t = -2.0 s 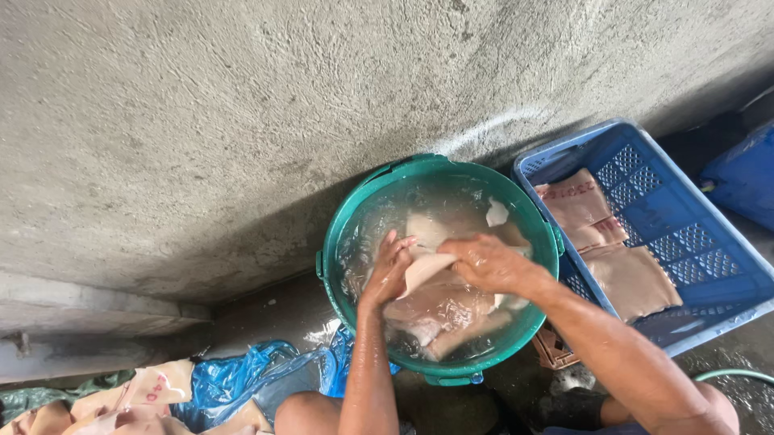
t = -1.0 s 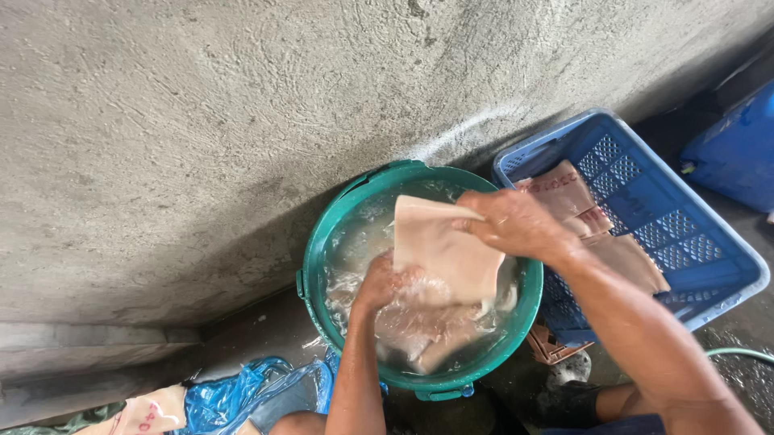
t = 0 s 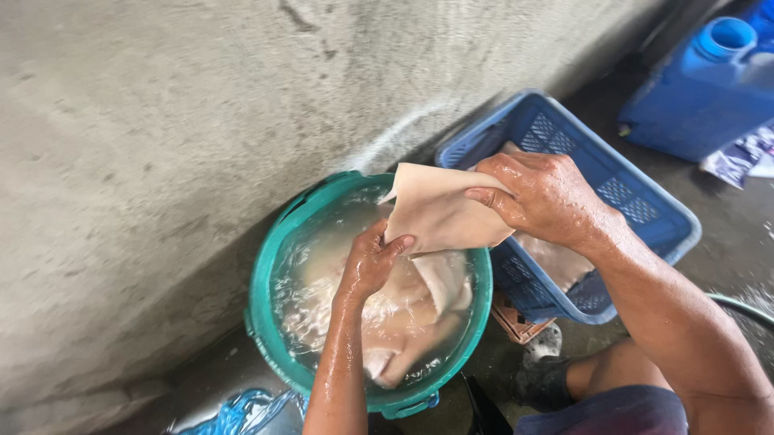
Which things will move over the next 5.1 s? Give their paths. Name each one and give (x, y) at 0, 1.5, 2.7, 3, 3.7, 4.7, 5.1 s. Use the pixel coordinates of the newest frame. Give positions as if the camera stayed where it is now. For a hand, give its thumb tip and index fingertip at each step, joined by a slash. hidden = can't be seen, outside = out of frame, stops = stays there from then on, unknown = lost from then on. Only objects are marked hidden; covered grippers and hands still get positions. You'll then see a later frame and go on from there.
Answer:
pale rectangular pork skin sheet: (447, 211) (526, 229) (552, 233) stops
ridged pale pork skin sheet: hidden hidden (376, 284) (376, 284) (353, 288) (381, 286) (374, 305)
left hand: (411, 238)/(407, 227) (518, 235)/(526, 199) (441, 223)/(424, 171) (342, 302)/(321, 270) (335, 291)/(307, 290) (360, 285)/(370, 288) (340, 287)/(356, 290)
right hand: (472, 197)/(480, 175) (537, 212)/(554, 194) (468, 223)/(468, 195) (379, 287)/(367, 257) (374, 274)/(355, 264) (355, 294)/(367, 263) (363, 303)/(366, 277)

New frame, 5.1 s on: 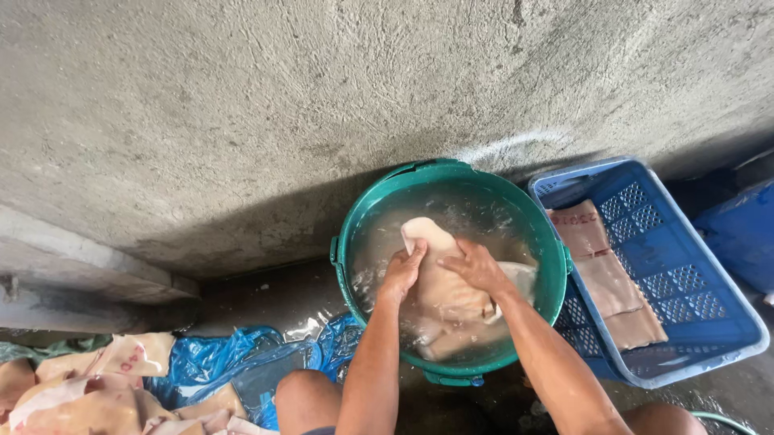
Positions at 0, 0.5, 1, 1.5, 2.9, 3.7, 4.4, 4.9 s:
ridged pale pork skin sheet: (445, 272) (433, 253) (456, 293) (446, 296) (478, 277) (454, 250) (454, 243) (438, 257)
left hand: (424, 243)/(429, 254) (407, 236)/(419, 258) (428, 285)/(414, 285) (400, 241)/(407, 260) (450, 288)/(448, 264) (397, 227)/(424, 233) (419, 260)/(414, 250) (421, 266)/(413, 250)
right hand: (444, 263)/(449, 244) (430, 289)/(434, 259) (468, 231)/(475, 208) (430, 272)/(429, 250) (447, 324)/(453, 289) (493, 223)/(481, 219) (441, 253)/(453, 234) (446, 260)/(455, 251)

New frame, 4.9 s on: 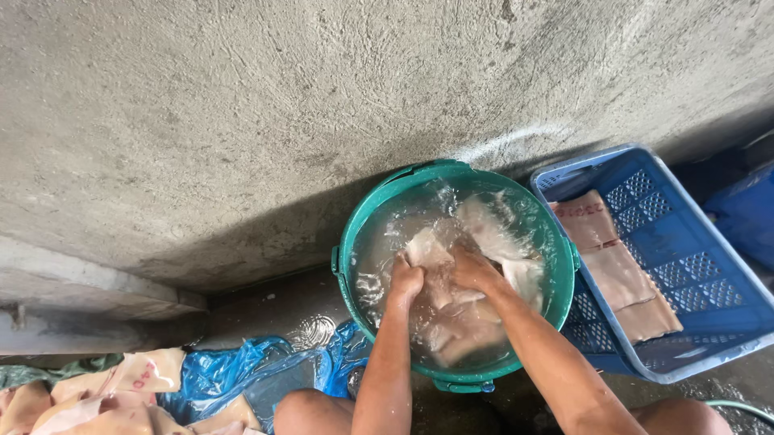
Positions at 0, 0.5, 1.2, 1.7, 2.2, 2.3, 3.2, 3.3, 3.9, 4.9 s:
ridged pale pork skin sheet: (438, 256) (449, 249) (523, 225) (689, 209) (636, 240) (618, 243) (574, 232) (587, 228) (591, 252) (591, 252)
left hand: (420, 267)/(412, 250) (451, 259)/(401, 221) (479, 264)/(479, 240) (599, 216)/(596, 203) (609, 226)/(604, 224) (593, 229)/(589, 226) (586, 254)/(587, 207) (606, 250)/(607, 200) (624, 254)/(614, 174) (404, 295)/(404, 260)
right hand: (446, 260)/(455, 249) (466, 238)/(465, 223) (588, 203)/(585, 179) outside (723, 235)/(727, 233) (699, 237)/(702, 235) (615, 243)/(629, 223) (634, 234)/(648, 215) (634, 232)/(658, 200) (509, 277)/(503, 270)

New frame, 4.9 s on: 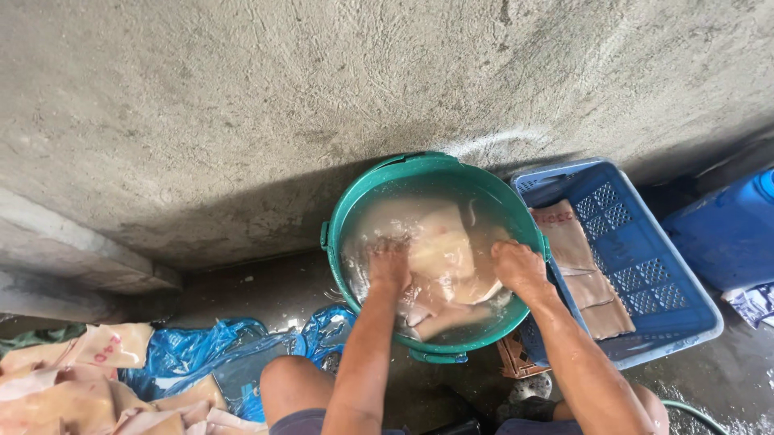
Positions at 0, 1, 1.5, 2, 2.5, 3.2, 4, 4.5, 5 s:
red-streaked pork skin sheet: (440, 245) (443, 233) (407, 261) (432, 260) (432, 254) (443, 256) (440, 273) stops
left hand: (403, 271)/(404, 239) (424, 243)/(417, 229) (389, 229)/(408, 224) (397, 229)/(419, 227) (373, 230)/(391, 224) (438, 242)/(410, 222) (403, 237)/(413, 243) (394, 230)/(420, 238) (412, 232)/(413, 233)
right hand: (500, 259)/(495, 253) (458, 217)/(455, 200) (416, 259)/(410, 238) (424, 250)/(432, 232) (442, 237)/(464, 206) (456, 239)/(465, 211) (437, 236)/(439, 219) (420, 237)/(417, 216) (439, 237)/(436, 226)

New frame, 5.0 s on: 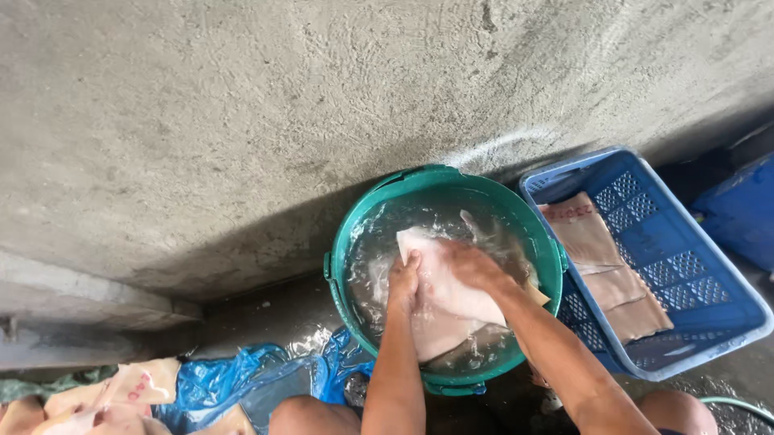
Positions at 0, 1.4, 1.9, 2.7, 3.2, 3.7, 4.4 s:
red-streaked pork skin sheet: (447, 294) (413, 260) (418, 263) (453, 239) (440, 268) (435, 268) (441, 264)
left hand: (416, 256)/(417, 255) (422, 257)/(428, 251) (430, 255)/(444, 253) (415, 251)/(437, 235) (401, 269)/(365, 248) (400, 277)/(383, 254) (407, 273)/(392, 260)
right hand: (444, 258)/(440, 245) (435, 285)/(429, 273) (447, 263)/(448, 251) (463, 257)/(461, 220) (450, 264)/(444, 248) (442, 268)/(437, 246) (426, 315)/(433, 273)

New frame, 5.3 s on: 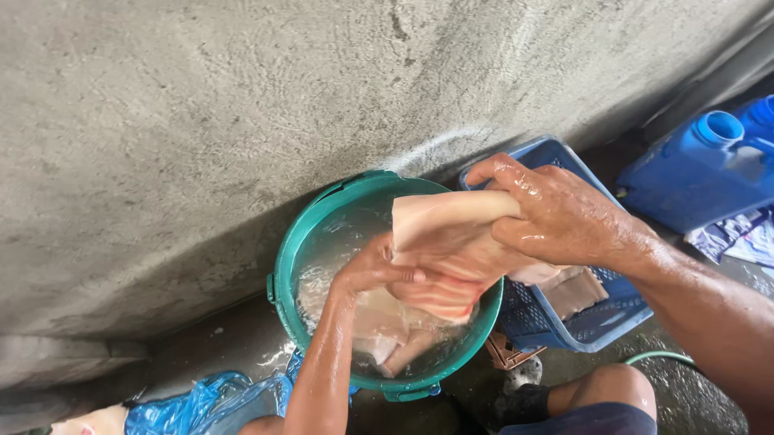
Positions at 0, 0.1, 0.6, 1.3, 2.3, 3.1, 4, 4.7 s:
red-streaked pork skin sheet: (453, 251) (464, 248) (538, 218) (609, 249) (521, 277) (575, 280) stops
left hand: (421, 280)/(427, 232) (431, 284)/(439, 241) (490, 241)/(493, 228) (586, 251)/(584, 247) (524, 278)/(526, 254) (601, 228)/(598, 174) (373, 276)/(358, 248) (373, 309)/(365, 289)
right hand: (503, 224)/(474, 176) (521, 223)/(492, 169) (621, 198)/(626, 140) (691, 244)/(704, 216) (567, 268)/(563, 257) (617, 221)/(622, 201) (403, 300)/(401, 263) (387, 312)/(383, 297)

